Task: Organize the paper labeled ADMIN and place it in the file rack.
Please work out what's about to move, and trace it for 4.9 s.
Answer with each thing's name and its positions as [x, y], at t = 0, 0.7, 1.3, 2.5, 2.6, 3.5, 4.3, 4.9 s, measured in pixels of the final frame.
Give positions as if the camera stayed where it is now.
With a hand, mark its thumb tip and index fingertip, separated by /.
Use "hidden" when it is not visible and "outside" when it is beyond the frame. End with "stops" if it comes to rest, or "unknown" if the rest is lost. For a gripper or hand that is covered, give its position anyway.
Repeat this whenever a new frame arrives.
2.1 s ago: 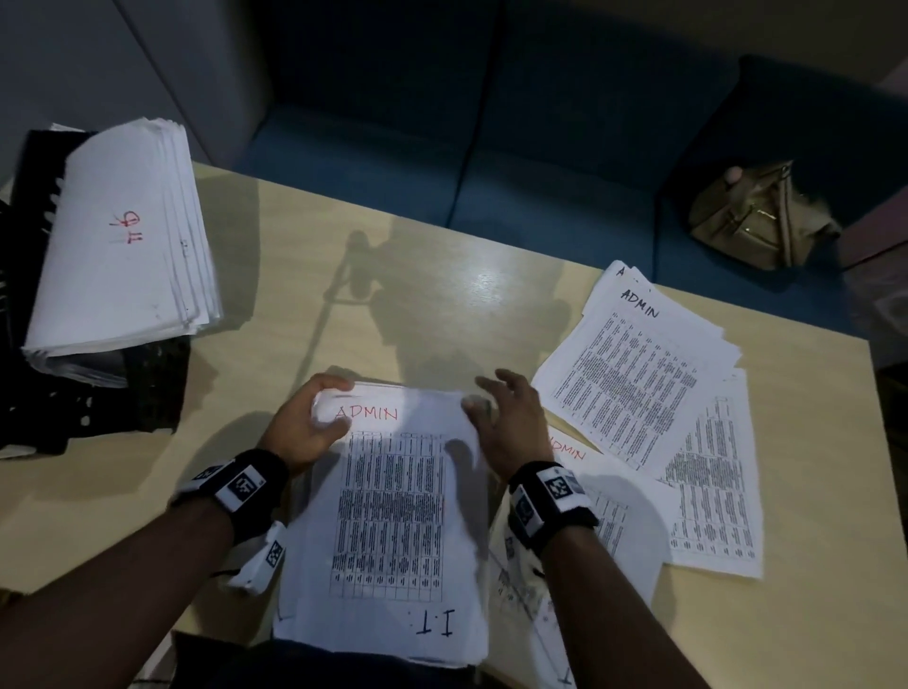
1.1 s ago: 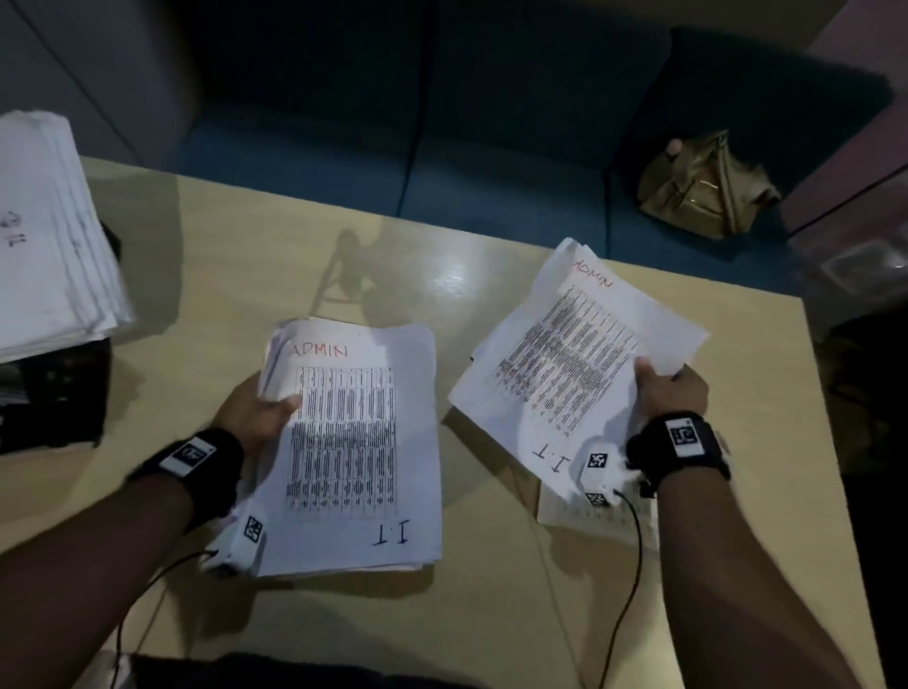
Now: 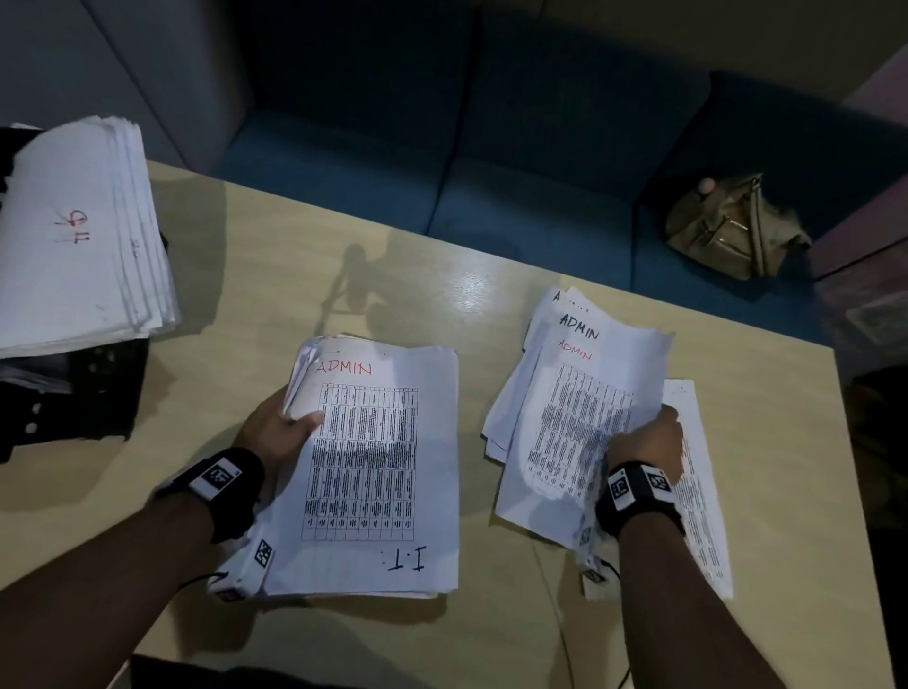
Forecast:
thick stack of ADMIN papers: [365, 466] [365, 467] [368, 510] [429, 501] [436, 501] [412, 527] [415, 551] [415, 559]
sheet marked red ADMIN and I.T: [582, 433] [570, 396] [385, 480] hidden hidden hidden hidden hidden
papers with black ADMIN label: [556, 384] [492, 380] hidden hidden hidden hidden hidden hidden
sheet with bold red ADMIN label: [681, 490] [681, 490] [681, 490] [513, 493] [481, 494] [402, 509] [394, 535] [396, 567]
left hand: [323, 417]/[319, 379] [322, 412]/[319, 384] [326, 439]/[335, 386] [402, 412]/[389, 393] [406, 409]/[382, 382] [399, 408]/[401, 372] [390, 425]/[391, 410] [405, 436]/[398, 405]
right hand: [628, 439]/[651, 423] [616, 389]/[631, 385] [451, 389]/[489, 354] [558, 463]/[569, 448] [522, 482]/[537, 453] [459, 411]/[472, 384] [464, 417]/[471, 413] [489, 415]/[486, 411]

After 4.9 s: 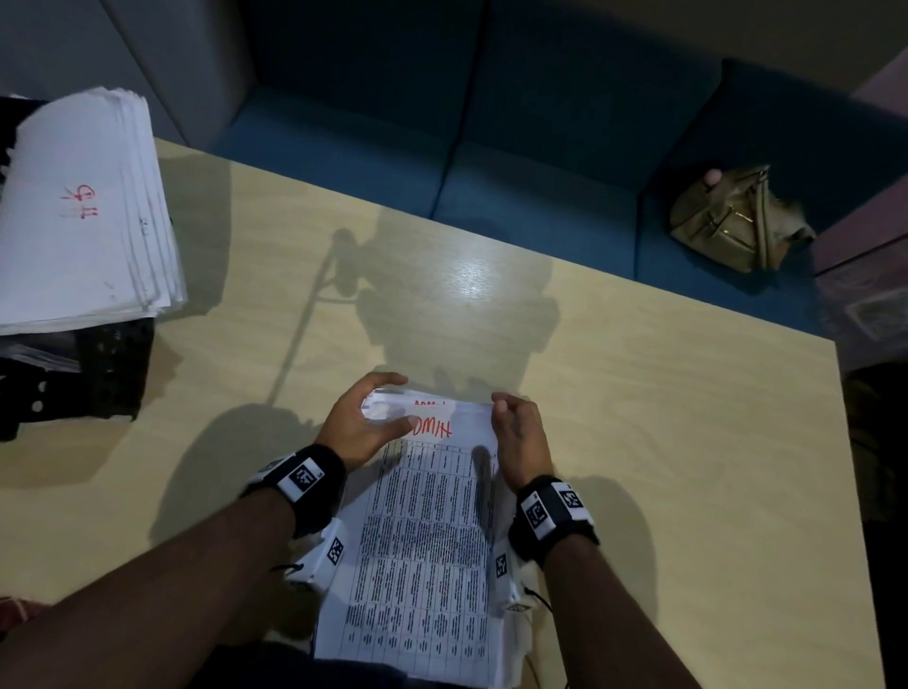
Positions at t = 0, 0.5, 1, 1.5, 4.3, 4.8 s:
thick stack of ADMIN papers: [423, 540] [432, 501] [483, 319] [463, 344] outside outside
sheet with bold red ADMIN label: [426, 540] [432, 501] [480, 338] [448, 364] outside outside
left hand: [415, 419]/[407, 389] [402, 378]/[373, 329] [424, 338]/[414, 295] [393, 332]/[367, 267] unknown
right hand: [497, 401]/[493, 397] [490, 417]/[499, 405] [531, 334]/[533, 314] [517, 337]/[562, 301] outside unknown

